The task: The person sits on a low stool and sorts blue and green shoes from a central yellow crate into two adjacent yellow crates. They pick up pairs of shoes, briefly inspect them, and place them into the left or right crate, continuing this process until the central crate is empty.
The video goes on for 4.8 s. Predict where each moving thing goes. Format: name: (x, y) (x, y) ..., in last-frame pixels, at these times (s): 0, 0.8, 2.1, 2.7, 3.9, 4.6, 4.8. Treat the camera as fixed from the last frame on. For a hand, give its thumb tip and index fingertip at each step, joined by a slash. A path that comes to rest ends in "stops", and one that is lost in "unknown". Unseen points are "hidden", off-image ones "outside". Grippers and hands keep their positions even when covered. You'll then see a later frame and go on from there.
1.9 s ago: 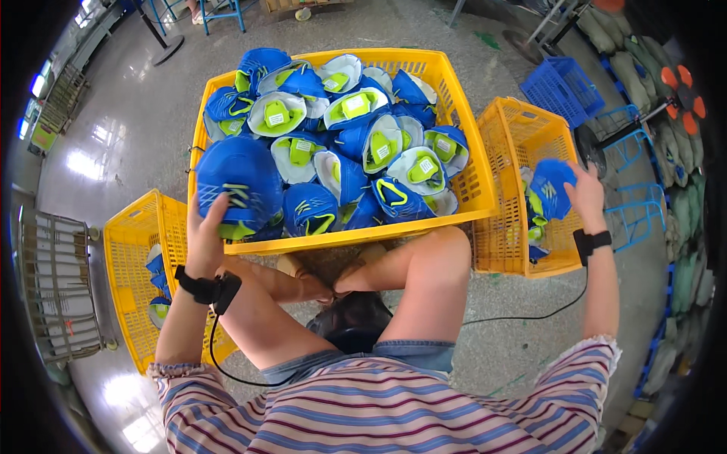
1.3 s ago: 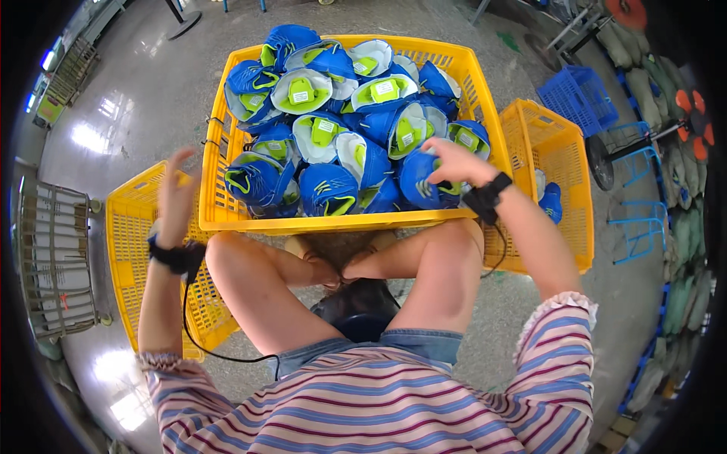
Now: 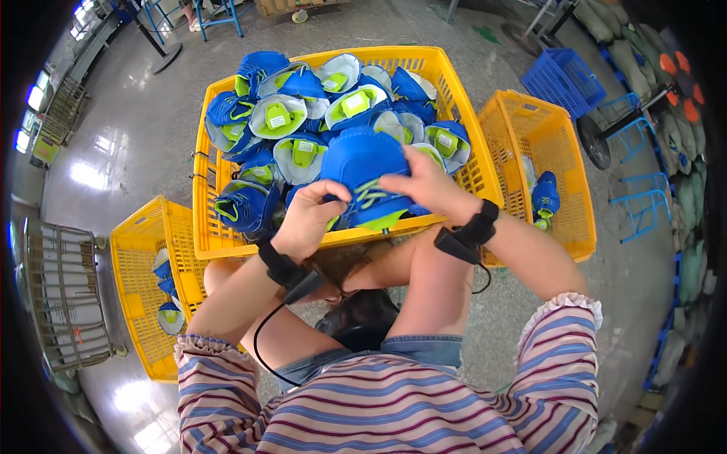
blue and green shoe upper: (366, 173) (423, 164) (385, 218) (368, 185) (328, 206) (151, 300) hidden
blue and green shoe upper: (427, 157) hidden (389, 150) (446, 123) (382, 226) (544, 191) hidden
blue and green shoe upper: (389, 127) (380, 128) (336, 128) (334, 122) (367, 105) stops
left hand: (341, 207)/(344, 195) (406, 159)/(406, 150) (338, 149)/(341, 140) (330, 166)/(326, 142) (324, 227)/(328, 202) (126, 268)/(109, 260) (186, 165)/(167, 134)
right hand: (391, 177)/(387, 151) (446, 175)/(442, 137) (415, 159)/(408, 142) (467, 152)/(442, 134) (416, 223)/(374, 197) (584, 161)/(586, 150) (491, 140)/(487, 124)

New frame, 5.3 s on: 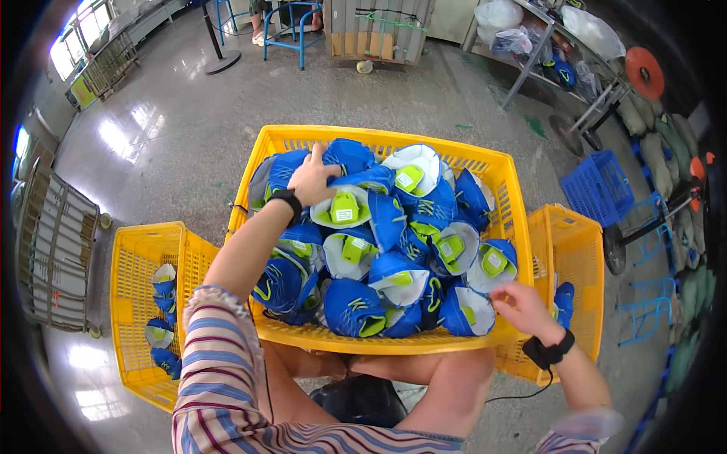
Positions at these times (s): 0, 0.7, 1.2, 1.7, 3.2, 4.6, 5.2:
blue and green shoe upper: (348, 157) (377, 318) (482, 359) (433, 430) outside hidden hidden
blue and green shoe upper: (290, 170) (340, 226) (261, 297) (328, 370) (358, 421) hidden hidden
blue and green shoe upper: (341, 208) hidden hidden (369, 284) (401, 387) hidden hidden
blue and green shoe upper: hidden hidden hidden hidden (356, 299) (357, 237) (350, 308)
blue and green shoe upper: hidden hidden hidden hidden (416, 360) (415, 314) (419, 327)
left hand: (332, 189)/(338, 174) (334, 270)/(334, 262) (301, 301)/(288, 279) (382, 356)/(387, 329) (368, 411)/(390, 411) (357, 267)/(372, 260) (359, 283)/(366, 279)
right hand: (493, 308)/(491, 291) (408, 343)/(407, 280) (512, 336)/(480, 307) (477, 406)/(426, 362) (456, 444)/(426, 412) (428, 300)/(422, 298) (440, 328)/(409, 292)

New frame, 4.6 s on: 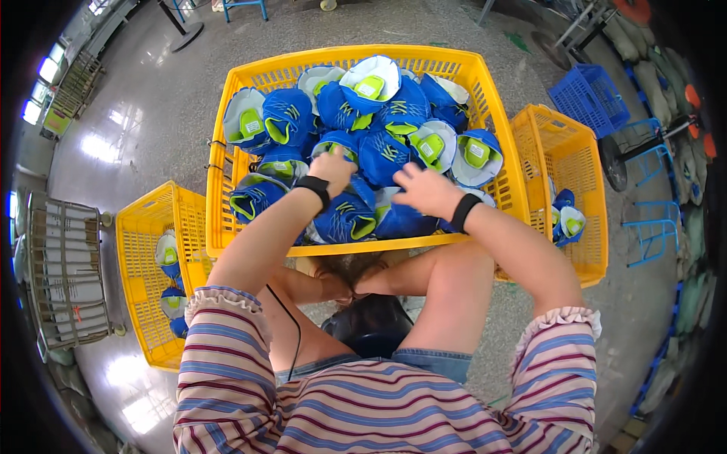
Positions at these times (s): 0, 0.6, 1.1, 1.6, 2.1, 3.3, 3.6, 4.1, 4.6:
blue and green shoe upper: (335, 150) (326, 207) (297, 176) hidden hidden hidden hidden hidden hidden
blue and green shoe upper: (403, 216) (394, 211) (342, 222) hidden hidden hidden hidden hidden hidden
blue and green shoe upper: (345, 218) hidden hidden (337, 214) (363, 190) (474, 311) (590, 193) hidden hidden
blue and green shoe upper: (254, 200) (254, 200) (254, 200) (254, 200) (259, 196) (359, 160) (199, 155) hidden hidden
blue and green shoe upper: hidden hidden hidden (285, 183) (283, 190) (446, 196) (589, 160) hidden hidden
blue and green shoe upper: hidden hidden hidden (323, 163) (323, 163) (323, 163) (323, 163) (329, 172) (303, 154)
left hand: (339, 178)/(354, 170) (325, 174)/(333, 171) (301, 214)/(298, 186) (135, 238)/(117, 228) (285, 217)/(278, 193) (339, 193)/(308, 156) (210, 197)/(175, 174) (302, 209)/(319, 182) (281, 152)/(286, 140)
right hand: (414, 200)/(408, 199) (409, 202)/(375, 173) (327, 206)/(335, 159) (354, 206)/(350, 180) (368, 165)/(372, 153) (513, 228)/(497, 189) (620, 200)/(602, 183) (452, 193)/(444, 175) (411, 187)/(391, 164)

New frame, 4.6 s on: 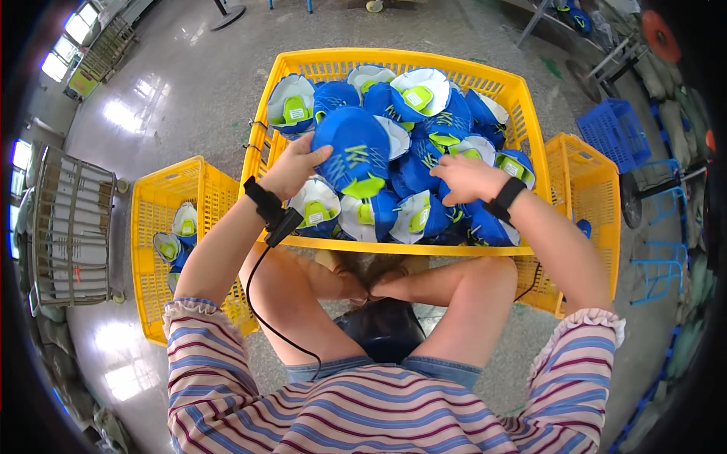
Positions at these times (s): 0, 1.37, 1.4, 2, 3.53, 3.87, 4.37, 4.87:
blue and green shoe upper: (352, 150) (409, 235) (408, 233) (316, 152) hidden hidden hidden hidden
blue and green shoe upper: (420, 170) (406, 159) (404, 158) (445, 152) hidden hidden hidden hidden
blue and green shoe upper: (491, 227) hidden hidden hidden (493, 221) (526, 193) (538, 190) (452, 172)
blue and green shoe upper: hidden hidden hidden hidden (451, 207) (451, 221) (469, 170) (418, 135)
left hand: (330, 144)/(335, 132) (408, 232)/(409, 189) (406, 229)/(409, 184) (317, 128)/(324, 112) (435, 207)/(443, 187) (450, 216)/(441, 191) (439, 203)/(433, 164) (419, 150)/(407, 127)
right hand: (450, 199)/(433, 173) (403, 183)/(410, 165) (406, 172)/(415, 153) (457, 127)/(462, 124) (481, 219)/(489, 210) (542, 203)/(534, 178) (567, 204)/(550, 179) (466, 153)/(462, 146)

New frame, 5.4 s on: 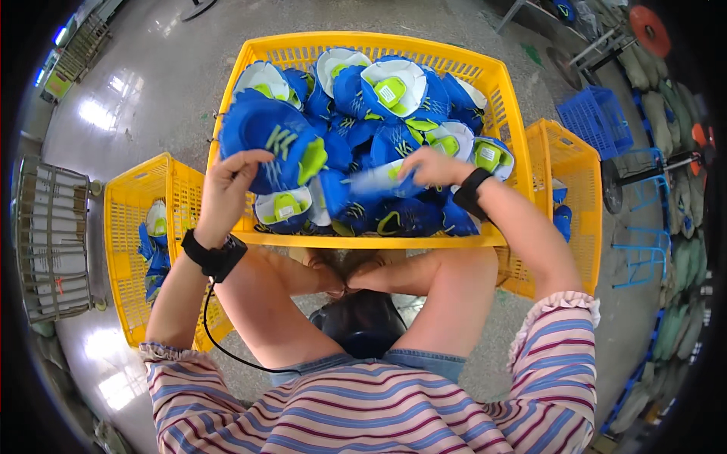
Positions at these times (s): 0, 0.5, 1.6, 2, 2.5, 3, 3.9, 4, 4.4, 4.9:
blue and green shoe upper: (273, 142) (287, 140) hidden hidden hidden hidden hidden hidden hidden hidden
blue and green shoe upper: (369, 184) (343, 185) hidden hidden hidden hidden hidden hidden hidden hidden
blue and green shoe upper: hidden hidden (324, 209) (319, 208) (340, 123) (287, 221) hidden hidden hidden hidden
blue and green shoe upper: hidden hidden (391, 161) (401, 172) (429, 185) hidden hidden hidden hidden hidden
blue and green shoe upper: (393, 89) (393, 89) (393, 89) (393, 89) (393, 89) (393, 89) (403, 134) (410, 140) (422, 102) (419, 151)
left hand: (256, 165)/(267, 159) (318, 190)/(307, 163) (336, 199)/(339, 168) (330, 213)/(335, 190) (329, 122)/(340, 114) (270, 236)/(259, 197) (329, 150)/(324, 119) (366, 147)/(357, 118) (336, 171)/(335, 155) (319, 166)/(325, 142)
right hand: (418, 182)/(406, 180) (379, 186)/(351, 174) (411, 153)/(392, 142) (387, 173)/(382, 171) (436, 181)/(446, 139) (368, 215)/(366, 169) (416, 99)/(430, 109) (425, 108)/(440, 120) (453, 123)/(451, 98) (440, 132)/(428, 123)

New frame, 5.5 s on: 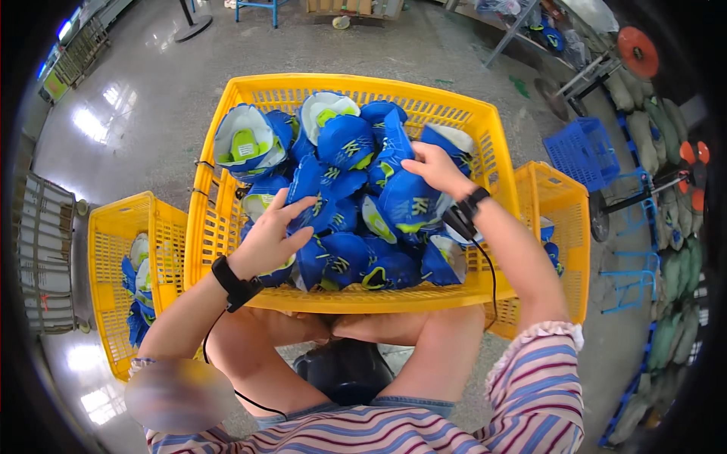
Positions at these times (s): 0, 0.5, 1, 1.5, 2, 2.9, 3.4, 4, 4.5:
blue and green shoe upper: (409, 199) (575, 271) hidden hidden hidden hidden hidden hidden hidden
blue and green shoe upper: (393, 142) (584, 217) hidden hidden hidden hidden hidden hidden hidden
blue and green shoe upper: (307, 191) (369, 213) (168, 228) (126, 283) hidden hidden hidden hidden hidden
blue and green shoe upper: (345, 142) (345, 142) (345, 142) (350, 164) (354, 122) (424, 252) (335, 242) (346, 215) (355, 244)
blue and green shoe upper: (327, 110) (327, 110) (327, 110) (327, 110) (327, 110) (407, 319) (382, 330) (380, 312) (398, 337)
blue and green shoe upper: hidden hidden (266, 253) (266, 253) (266, 253) (311, 181) (313, 148) (290, 200) hidden
left hand: (309, 234)/(314, 203) (353, 256)/(364, 228) (153, 260)/(155, 252) (165, 275)/(150, 250) (227, 296)/(210, 248) (288, 228)/(283, 193) (262, 224)/(304, 217) (299, 252)/(306, 219) (330, 284)/(342, 240)
right hand: (406, 165)/(409, 158) (590, 235)/(588, 219) (386, 162)/(372, 128) (342, 151)/(321, 137) (344, 149)/(339, 140) (443, 302)/(430, 295) (419, 308)/(402, 284) (429, 288)/(395, 243) (447, 295)/(421, 240)

